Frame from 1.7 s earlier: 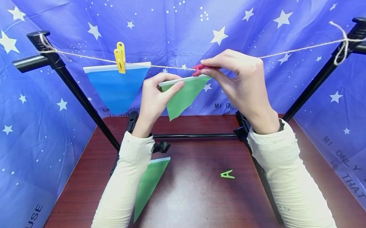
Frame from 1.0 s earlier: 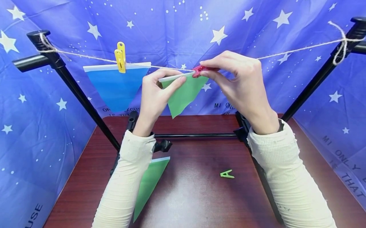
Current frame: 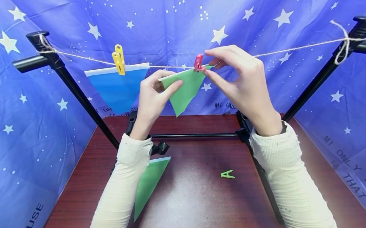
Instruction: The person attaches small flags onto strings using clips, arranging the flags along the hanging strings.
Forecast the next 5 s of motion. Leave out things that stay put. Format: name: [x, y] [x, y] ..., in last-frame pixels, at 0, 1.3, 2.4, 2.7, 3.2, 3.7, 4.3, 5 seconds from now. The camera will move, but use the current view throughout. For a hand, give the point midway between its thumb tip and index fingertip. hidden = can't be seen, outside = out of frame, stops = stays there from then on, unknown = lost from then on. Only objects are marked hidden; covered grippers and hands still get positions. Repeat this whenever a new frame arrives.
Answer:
left hand: [182, 79] [163, 104] [154, 127] [153, 130] [152, 138] [153, 143] [156, 150] [157, 158]
right hand: [208, 60] [220, 94] [235, 123] [238, 129] [238, 139] [237, 147] [233, 157] [230, 167]

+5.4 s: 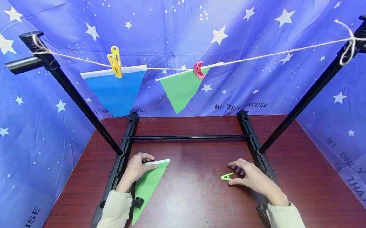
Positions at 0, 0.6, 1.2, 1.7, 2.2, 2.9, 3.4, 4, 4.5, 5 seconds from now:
green triangular flag: [148, 182] [148, 183] [148, 183] [149, 180] [152, 177] [156, 173] [161, 166] [168, 163] [172, 160] [177, 158]
lime green clothespin: [226, 177] [227, 177] [227, 175] [227, 170] [231, 165] [232, 162] [236, 155] [239, 149] [242, 146] [243, 141]
left hand: [157, 164] [156, 168] [155, 167] [154, 163] [156, 160] [160, 156] [167, 150] [173, 148] [178, 146] [182, 143]
right hand: [232, 175] [235, 180] [234, 178] [232, 172] [233, 165] [236, 162] [240, 156] [245, 150] [248, 146] [249, 142]

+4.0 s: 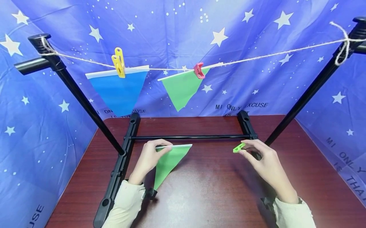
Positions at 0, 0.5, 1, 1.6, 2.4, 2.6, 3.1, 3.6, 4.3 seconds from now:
green triangular flag: [169, 161] [173, 158] [179, 155] [185, 149] [199, 139] [202, 135] [207, 133] [213, 130] [221, 120]
lime green clothespin: [238, 148] [241, 144] [243, 139] [245, 133] [249, 125] [250, 123] [254, 115] [255, 104] [260, 92]
left hand: [174, 147] [179, 145] [183, 142] [189, 137] [202, 129] [205, 127] [210, 123] [216, 120] [223, 109]
right hand: [245, 149] [247, 145] [248, 141] [251, 135] [256, 126] [257, 124] [261, 115] [264, 104] [273, 91]

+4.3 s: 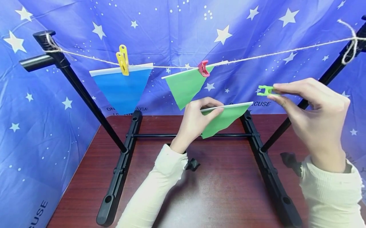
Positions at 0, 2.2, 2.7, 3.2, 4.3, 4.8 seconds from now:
green triangular flag: [224, 118] [242, 96] [243, 93] [246, 88] [249, 87] [247, 85]
lime green clothespin: [265, 91] hidden hidden [269, 61] [270, 67] [272, 63]
left hand: [227, 107] [243, 83] [247, 79] [251, 73] [261, 69] [259, 69]

